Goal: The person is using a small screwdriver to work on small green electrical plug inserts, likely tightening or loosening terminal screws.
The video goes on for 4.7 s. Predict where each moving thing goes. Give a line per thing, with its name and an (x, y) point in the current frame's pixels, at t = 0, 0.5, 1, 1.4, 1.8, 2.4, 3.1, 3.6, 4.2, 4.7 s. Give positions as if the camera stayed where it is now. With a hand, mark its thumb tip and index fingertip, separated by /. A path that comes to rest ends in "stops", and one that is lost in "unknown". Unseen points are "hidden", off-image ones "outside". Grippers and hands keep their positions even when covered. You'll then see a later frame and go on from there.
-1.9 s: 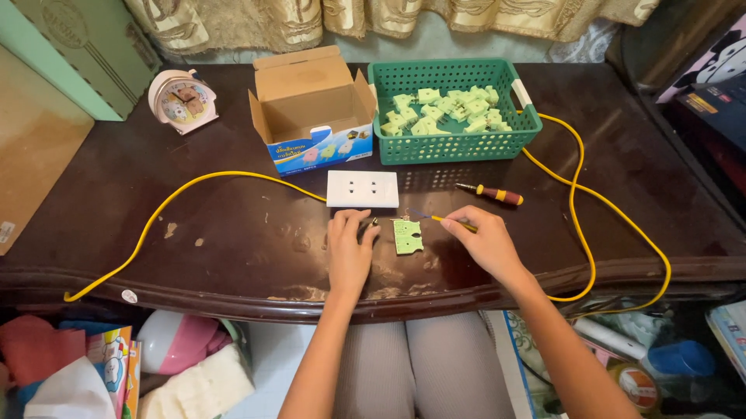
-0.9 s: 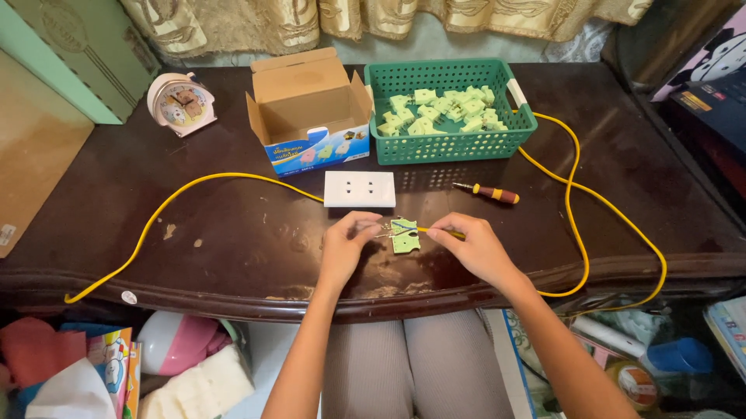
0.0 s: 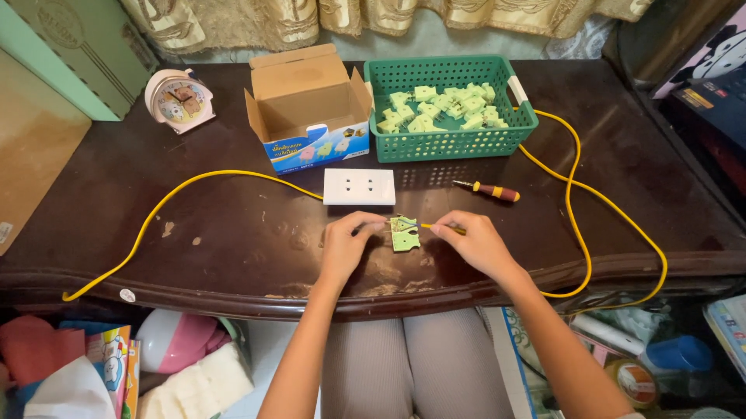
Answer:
green plug base shell: (403, 225) (403, 225) (404, 227) (405, 227) (404, 226) (404, 227) (402, 227) (404, 228) (407, 229) (423, 211)
green plug cover shell: (404, 242) (404, 242) (404, 242) (404, 242) (404, 242) (407, 248) (402, 255) (403, 225) (407, 227) (423, 209)
left hand: (379, 225)/(385, 218) (384, 222)/(389, 221) (382, 221)/(390, 224) (395, 229)/(400, 222) (396, 232)/(397, 225) (401, 242)/(398, 230) (403, 268)/(401, 249) (405, 235)/(402, 223) (395, 235)/(401, 223) (404, 231)/(397, 216)
right hand: (437, 229)/(433, 226) (435, 227)/(433, 226) (435, 228)/(433, 228) (435, 229)/(433, 229) (433, 227)/(432, 227) (432, 228)/(431, 227) (431, 228)/(430, 228) (431, 228)/(431, 227) (413, 239)/(406, 219) (421, 220)/(428, 213)

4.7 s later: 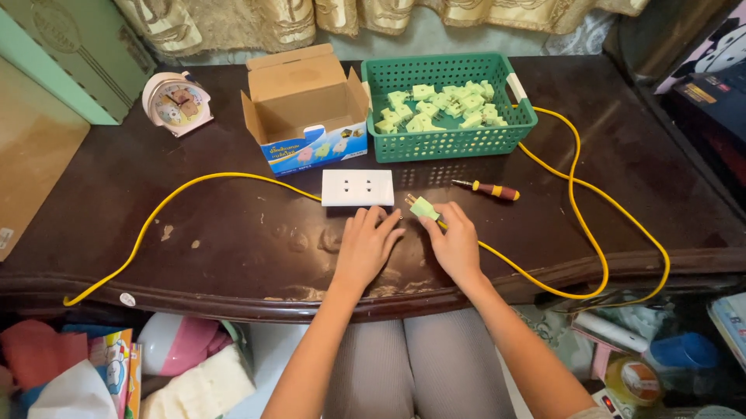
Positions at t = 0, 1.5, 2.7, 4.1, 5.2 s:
red and yellow screwdriver: (492, 190) (492, 190) (492, 190) (492, 190) (476, 196)
yellow power cable: (589, 236) (576, 237) (563, 236) stops
green plug base shell: (423, 211) (387, 226) (379, 204) (385, 211) (373, 209)
green plug cover shell: (423, 208) (386, 222) (379, 203) (384, 210) (373, 208)
left hand: (404, 231)/(398, 215) (383, 224)/(378, 213) (381, 210)/(378, 203) (380, 210)/(387, 208) (367, 209)/(372, 210)
right hand: (422, 220)/(429, 212) (393, 231)/(389, 227) (407, 222)/(406, 209) (390, 210)/(391, 210) (472, 204)/(478, 191)

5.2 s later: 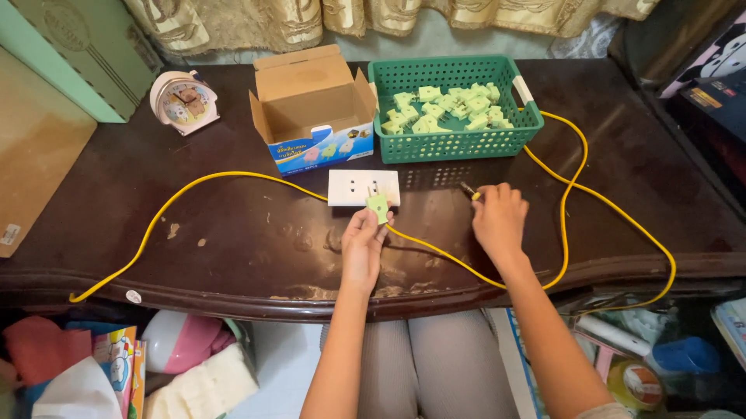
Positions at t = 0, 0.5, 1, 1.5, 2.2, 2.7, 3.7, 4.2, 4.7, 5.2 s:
red and yellow screwdriver: (480, 198) (417, 226) (413, 226) (418, 229) (420, 231) (416, 228) (410, 239) stops
green plug base shell: (378, 209) (380, 210) (384, 210) (389, 209) (393, 210) (389, 207) (386, 216) stops
green plug cover shell: (378, 208) (380, 208) (384, 209) (392, 210) (395, 211) (391, 208) (387, 219) stops
left hand: (371, 209)/(376, 210) (374, 212)/(378, 209) (379, 213)/(381, 208) (387, 218)/(387, 208) (392, 219)/(391, 209) (387, 216)/(386, 194) (396, 222)/(387, 209) stops
right hand: (475, 205)/(482, 193) (406, 234)/(414, 221) (407, 224)/(410, 223) (405, 234)/(419, 227) (400, 240)/(421, 226) (413, 217)/(420, 243) (393, 238)/(398, 237) (408, 228)/(412, 260) (399, 246)/(407, 246) (395, 241)/(409, 236)

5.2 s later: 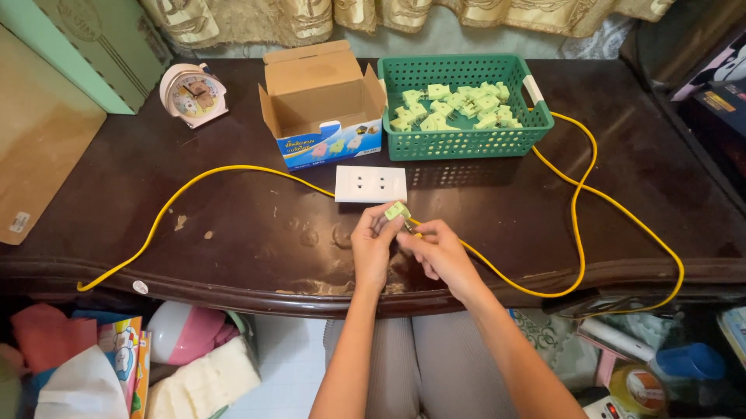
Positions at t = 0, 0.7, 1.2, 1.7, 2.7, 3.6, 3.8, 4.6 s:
right hand: (402, 237)/(416, 233) (405, 235)/(414, 235) (418, 222)/(410, 241) (420, 220)/(406, 248) (407, 234)/(414, 239) (400, 231)/(402, 243) (407, 231)/(409, 247) (413, 230)/(413, 230)

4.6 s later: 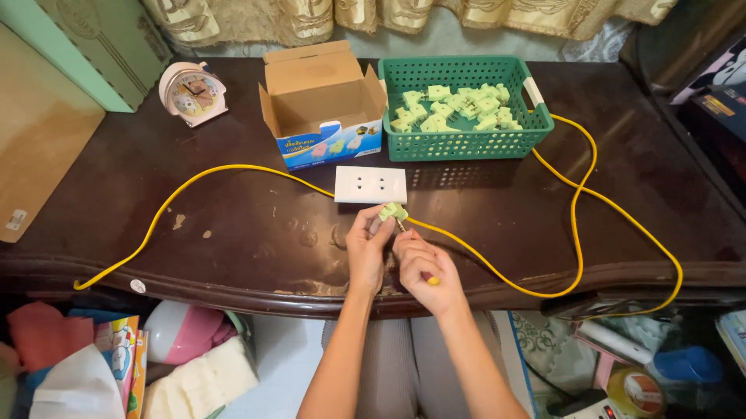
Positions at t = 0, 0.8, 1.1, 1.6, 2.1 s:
red and yellow screwdriver: (414, 251) (480, 200) (487, 206) stops
yellow power cable: (576, 236) (575, 235) (577, 234) (579, 232) (542, 223)
green plug base shell: (393, 212) (391, 211) (390, 214) (400, 210) (398, 165)
green plug cover shell: (394, 215) (391, 214) (390, 217) (400, 215) (397, 169)
left hand: (392, 218)/(387, 204) (388, 214)/(382, 200) (391, 216)/(382, 199) (393, 215)/(389, 205) (393, 199)/(340, 168)
right hand: (414, 232)/(415, 232) (471, 204)/(479, 198) (455, 206)/(463, 200) (402, 215)/(395, 205) (390, 166)/(399, 183)

